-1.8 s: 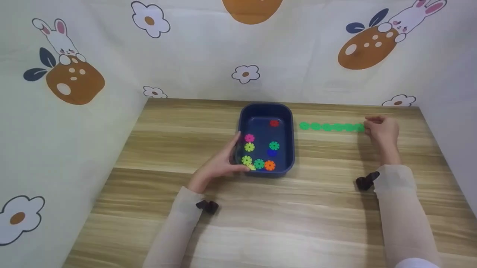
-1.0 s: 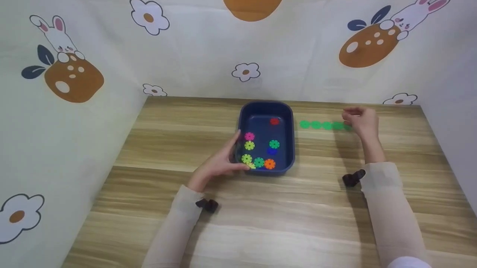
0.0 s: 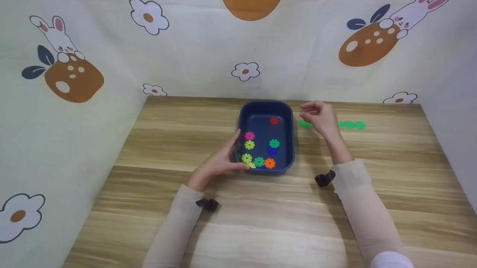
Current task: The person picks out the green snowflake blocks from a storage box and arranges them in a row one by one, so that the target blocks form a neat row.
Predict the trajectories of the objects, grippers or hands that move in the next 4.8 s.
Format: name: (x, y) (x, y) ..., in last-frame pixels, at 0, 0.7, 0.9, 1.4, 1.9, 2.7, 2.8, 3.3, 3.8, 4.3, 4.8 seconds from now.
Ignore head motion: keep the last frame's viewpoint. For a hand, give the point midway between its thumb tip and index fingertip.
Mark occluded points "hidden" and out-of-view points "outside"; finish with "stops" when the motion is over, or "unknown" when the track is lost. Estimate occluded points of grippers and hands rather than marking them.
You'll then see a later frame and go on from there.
green snowflake block: (259, 162) (259, 162) (259, 162) (259, 162) (258, 162) (257, 159) (257, 159) (255, 154) (259, 139) (272, 125) (291, 113)
right hand: (298, 112) (265, 127) (259, 132) (251, 144) (252, 157) (255, 162) (255, 161) (253, 154) (257, 137) (270, 124) (289, 111)

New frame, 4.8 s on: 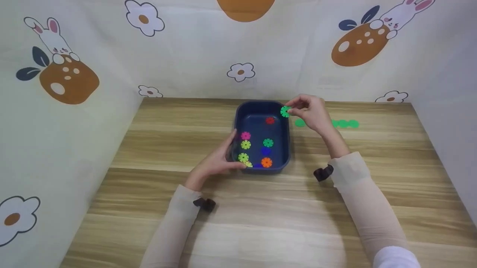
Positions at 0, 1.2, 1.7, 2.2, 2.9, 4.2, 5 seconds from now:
green snowflake block: (286, 112) (337, 103) (356, 108) (364, 117) (365, 124) hidden (364, 124)
right hand: (284, 111) (337, 101) (356, 108) (364, 118) (367, 124) (351, 119) (327, 114)

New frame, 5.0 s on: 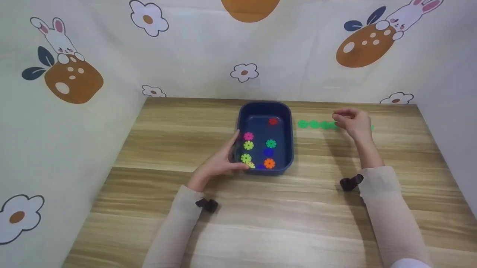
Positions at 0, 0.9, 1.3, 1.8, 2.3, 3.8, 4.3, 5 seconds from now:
green snowflake block: (271, 144) (271, 144) (271, 144) (261, 147) (258, 151) (257, 138) (276, 121) (339, 103)
right hand: (331, 116) (269, 126) (254, 133) (254, 147) (255, 154) (256, 137) (276, 120) (339, 103)

